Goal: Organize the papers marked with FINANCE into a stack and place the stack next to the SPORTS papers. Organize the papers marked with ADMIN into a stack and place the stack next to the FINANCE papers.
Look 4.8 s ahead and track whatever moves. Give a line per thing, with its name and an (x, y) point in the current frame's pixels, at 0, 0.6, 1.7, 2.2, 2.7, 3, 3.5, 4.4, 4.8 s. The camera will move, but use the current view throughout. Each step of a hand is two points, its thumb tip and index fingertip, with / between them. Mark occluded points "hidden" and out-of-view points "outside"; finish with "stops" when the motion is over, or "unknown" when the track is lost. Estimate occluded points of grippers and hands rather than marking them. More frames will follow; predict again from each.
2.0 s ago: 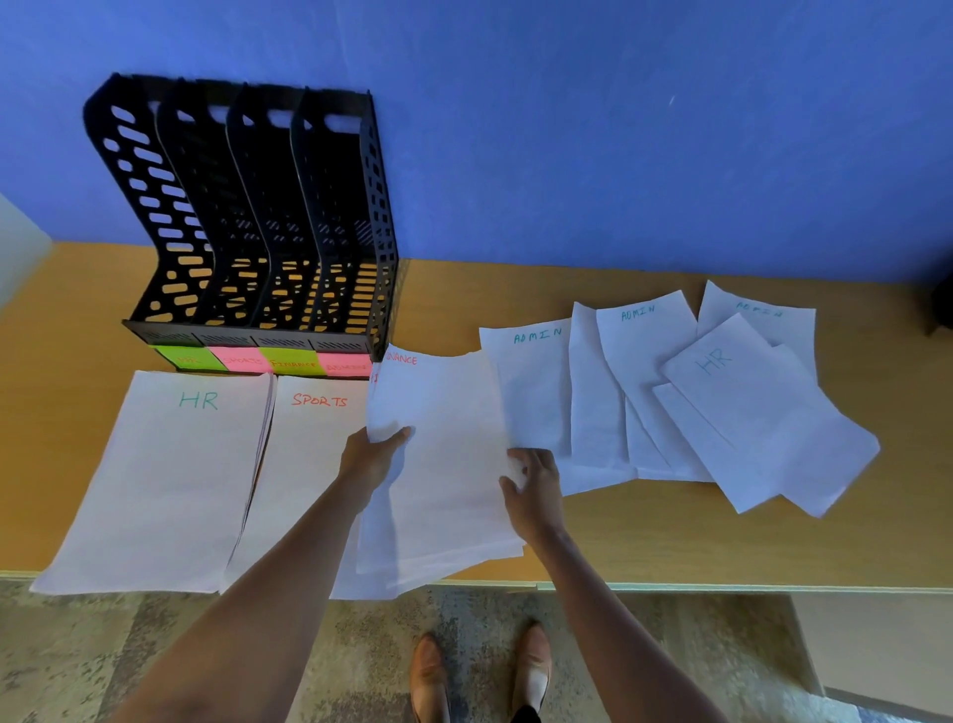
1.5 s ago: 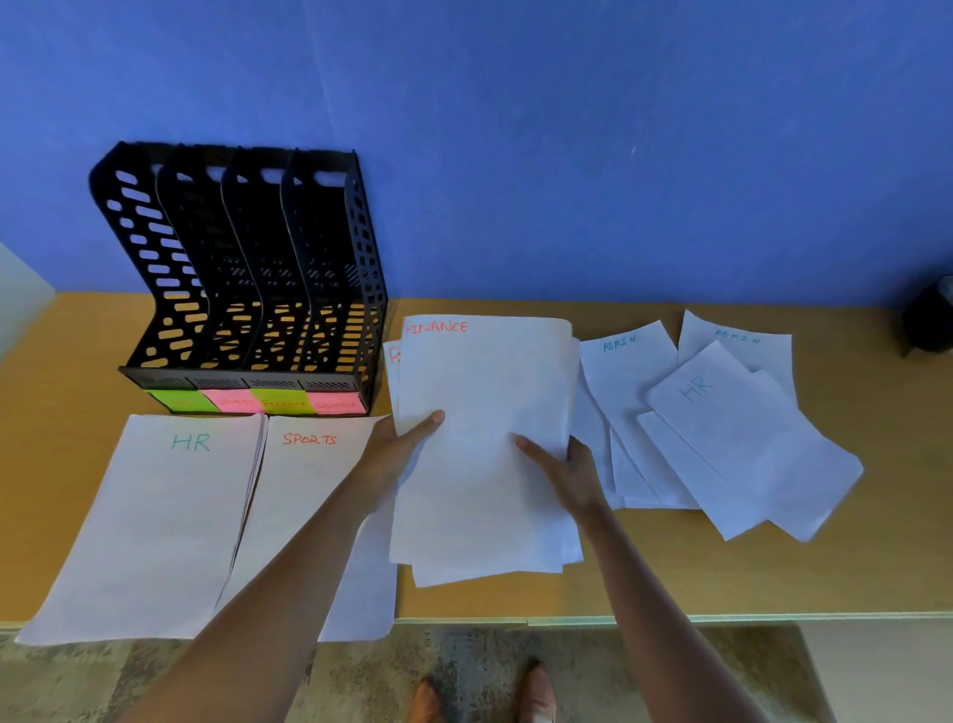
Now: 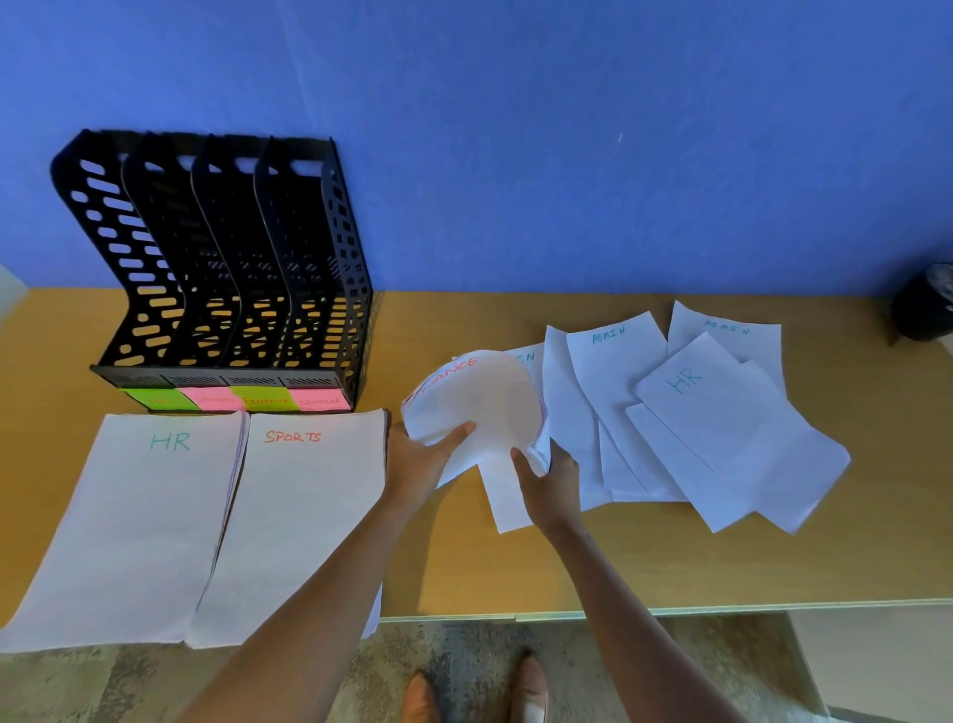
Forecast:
stack of FINANCE papers: (476, 413) (426, 432) (466, 513) (470, 510) (474, 504) (416, 581) stops
white sheet marked ADMIN: (514, 470) (523, 419) (537, 401) (542, 404) (559, 390) (521, 423) (484, 466) (477, 481) (442, 512)
white sheet marked ADMIN: (573, 417) (573, 417) (573, 417) (573, 417) (573, 417) (573, 417) (573, 417) (573, 410) (521, 452)
left hand: (471, 424)/(440, 402) (403, 438)/(388, 421) (437, 509)/(405, 460) (412, 488)/(397, 446) (459, 462)/(446, 437) (464, 401)/(491, 415) (443, 472)/(453, 461) (437, 475)/(435, 462) (435, 449)/(430, 467)
right hand: (512, 450)/(510, 423) (515, 529)/(529, 457) (567, 462)/(561, 446) (572, 461)/(563, 453) (582, 478)/(573, 423) (538, 510)/(505, 443) (523, 495)/(528, 459) (555, 486)/(533, 439) (513, 549)/(470, 514)

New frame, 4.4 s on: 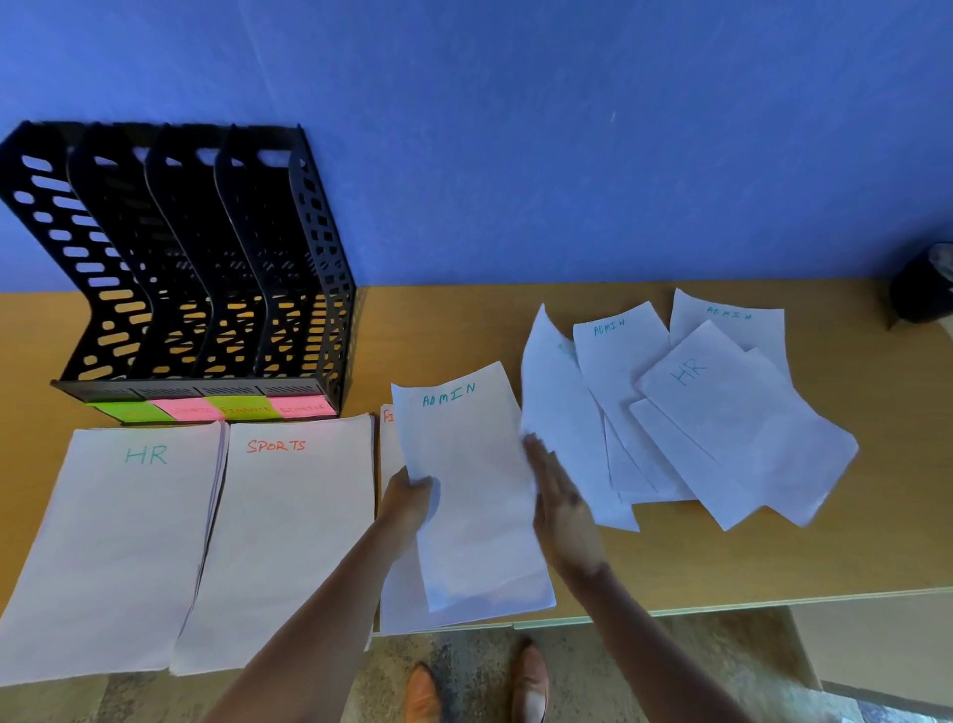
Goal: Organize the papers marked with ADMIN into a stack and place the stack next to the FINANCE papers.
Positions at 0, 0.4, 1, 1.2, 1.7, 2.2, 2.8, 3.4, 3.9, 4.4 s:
white sheet marked ADMIN: (471, 484) (435, 518) (475, 512) (476, 513) (474, 511) (446, 504) hidden hidden hidden hidden
white sheet marked ADMIN: (569, 417) (515, 462) (492, 468) (492, 470) (491, 471) hidden hidden hidden hidden hidden
white sheet marked ADMIN: (615, 373) (615, 373) (615, 373) (615, 373) (620, 380) (537, 450) (475, 480) (475, 477) (478, 478) (484, 475)
white sheet marked FINANCE: hidden hidden hidden hidden hidden (628, 412) (628, 412) (627, 402) (699, 397) (635, 422)
left hand: (429, 480)/(427, 466) (426, 454)/(422, 471) (445, 486)/(432, 474) (445, 486)/(431, 474) (445, 484)/(427, 470) (434, 453)/(429, 462) (442, 480)/(430, 467) (441, 480)/(425, 467) (441, 481)/(426, 469) (438, 459)/(427, 453)
right hand: (551, 490)/(527, 443) (509, 556)/(464, 522) (580, 454)/(587, 425) (616, 450)/(639, 422) (626, 431)/(627, 434) (475, 481)/(477, 477) (526, 474)/(535, 465) (638, 473)/(630, 472) (750, 449)/(736, 432) (673, 443)/(666, 419)

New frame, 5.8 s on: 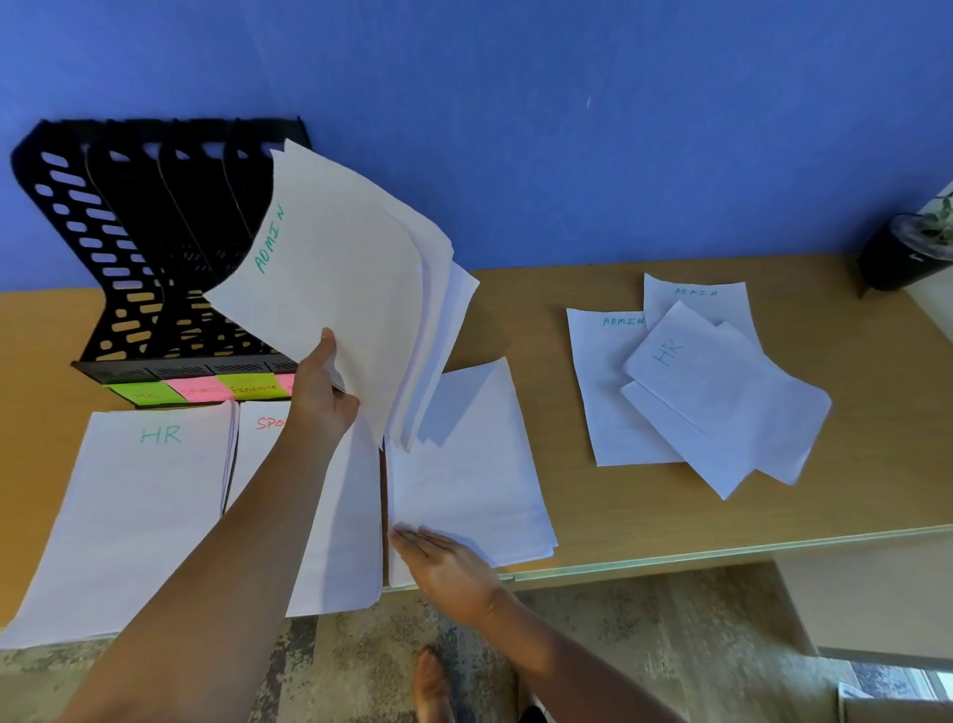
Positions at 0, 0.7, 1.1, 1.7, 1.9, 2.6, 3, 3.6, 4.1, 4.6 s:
white sheet marked ADMIN: (345, 283) (486, 414) (502, 447) (474, 449) hidden hidden hidden hidden hidden hidden
white sheet marked ADMIN: (614, 388) (617, 374) (621, 365) (574, 375) (534, 409) (548, 413) (622, 341) (683, 354) (715, 320) (678, 282)
left hand: (336, 331)/(358, 322) (444, 404)/(433, 402) (458, 429)/(444, 428) (444, 415)/(441, 424) (447, 409)/(450, 427) (479, 416)/(471, 399) (547, 349)/(538, 338) (610, 376)/(587, 349) (629, 375)/(620, 364) (570, 324)/(558, 319)
right hand: (410, 584)/(395, 543) (598, 450)/(633, 416) (619, 436)/(617, 425) (508, 448)/(503, 436) (490, 495)/(482, 493) (572, 410)/(603, 388) (614, 363)/(617, 370) (651, 398)/(654, 387) (663, 399)/(665, 400) (721, 398)/(751, 383)

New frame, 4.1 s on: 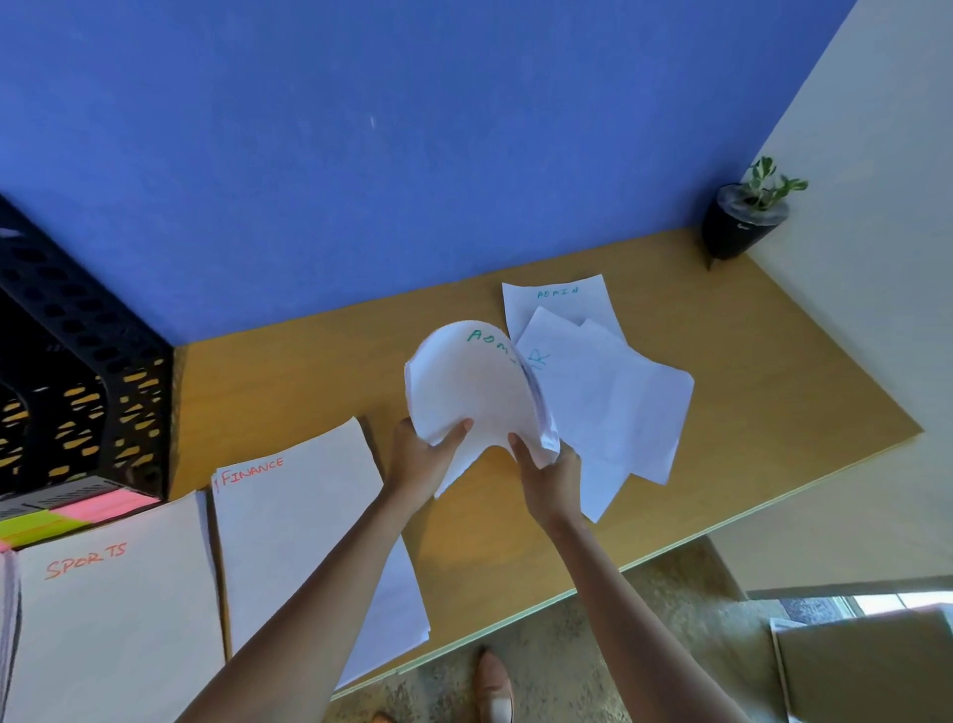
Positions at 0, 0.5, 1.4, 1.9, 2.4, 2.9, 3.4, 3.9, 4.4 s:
white sheet marked ADMIN: (476, 395) (434, 351) (496, 478) (487, 478) (487, 525) stops
white sheet marked HR: (603, 391) (603, 391) (612, 385) (624, 349) (486, 371) (450, 395) (401, 355) (297, 340) (292, 366)
white sheet marked ADMIN: (600, 480) (600, 480) (600, 480) (600, 480) (600, 480) (611, 410) (603, 408) (630, 379) (529, 405)
left hand: (471, 420)/(459, 411) (402, 374)/(391, 368) (455, 492)/(446, 474) (469, 502)/(428, 450) (457, 392)/(448, 397) (425, 432)/(402, 419) (383, 402)/(372, 383) (310, 402)/(309, 397) (296, 434)/(297, 437)
right hand: (515, 435)/(515, 437) (583, 412)/(610, 388) (677, 434)/(686, 436) (667, 407)/(666, 415) (554, 434)/(553, 446) (581, 447)/(646, 461) (603, 465)/(620, 478) (693, 433)/(689, 427) (617, 439)/(612, 438)

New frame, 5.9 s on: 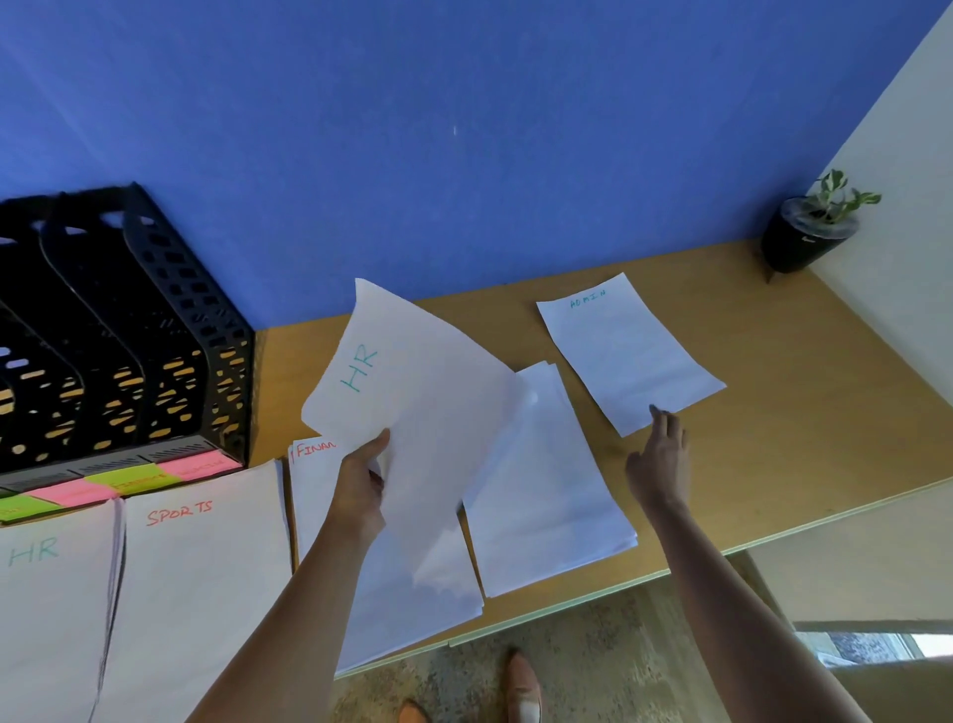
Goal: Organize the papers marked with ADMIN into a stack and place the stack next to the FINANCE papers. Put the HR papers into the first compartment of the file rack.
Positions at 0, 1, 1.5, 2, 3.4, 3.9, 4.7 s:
white sheet marked HR: (424, 410) (360, 375) (350, 387) (357, 407) (222, 584) (28, 659) (19, 653)
white sheet marked ADMIN: (628, 352) (574, 343) (527, 467) (534, 470) (523, 462) stops
stack of HR papers: (52, 611) (52, 611) (52, 611) (52, 611) (52, 611) (52, 611) (148, 626)
left hand: (390, 432)/(391, 409) (360, 432)/(378, 428) (348, 443)/(351, 438) (343, 442)/(344, 419) (133, 586)/(130, 621) outside outside
right hand: (650, 458)/(654, 410) (588, 430)/(566, 403) (532, 551)/(486, 534) (498, 580)/(494, 538) (277, 537)/(286, 541) (85, 595)/(112, 580) (89, 604)/(111, 583)

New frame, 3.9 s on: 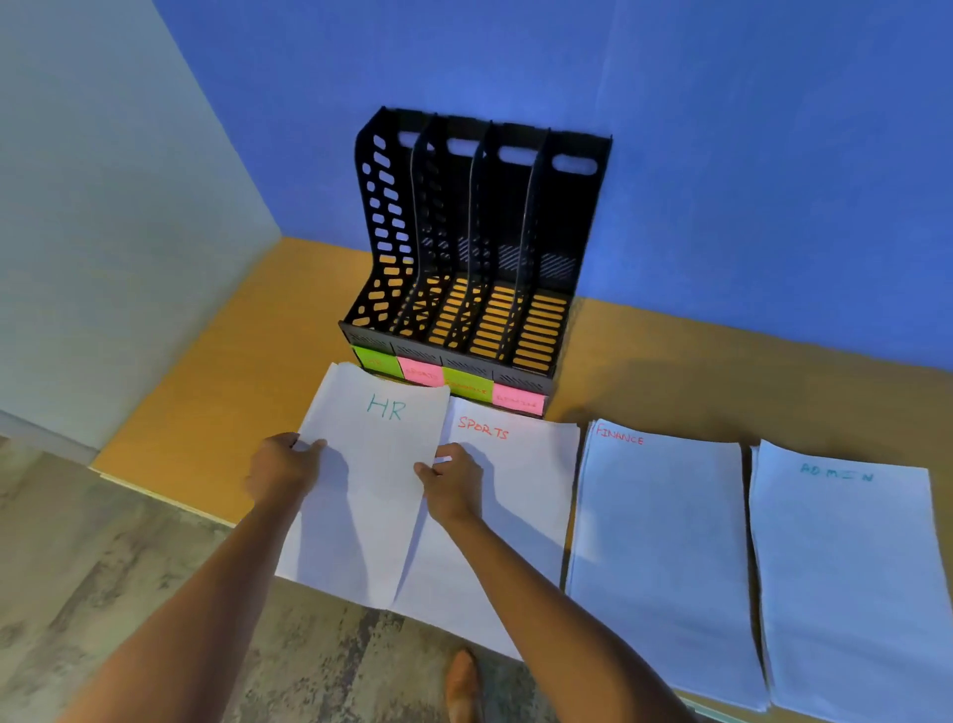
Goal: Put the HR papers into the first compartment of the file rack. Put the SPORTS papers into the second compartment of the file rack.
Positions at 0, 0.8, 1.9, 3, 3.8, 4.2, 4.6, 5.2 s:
stack of HR papers: (320, 432) (371, 484) (307, 393) (274, 246) (377, 179) (403, 224) (396, 270) (396, 270)
left hand: (318, 439)/(300, 453) (348, 437)/(317, 429) (275, 397)/(253, 365) (246, 282)/(248, 292) (358, 219)/(370, 262) (391, 269)/(389, 266) (390, 314)/(346, 285) (466, 456)/(443, 460)
right hand: (420, 461)/(434, 459) (411, 466)/(426, 458) (335, 401)/(359, 402) (409, 327)/(406, 320) (455, 377)/(456, 344) (457, 379)/(458, 345) (463, 375)/(466, 334) (537, 499)/(561, 473)

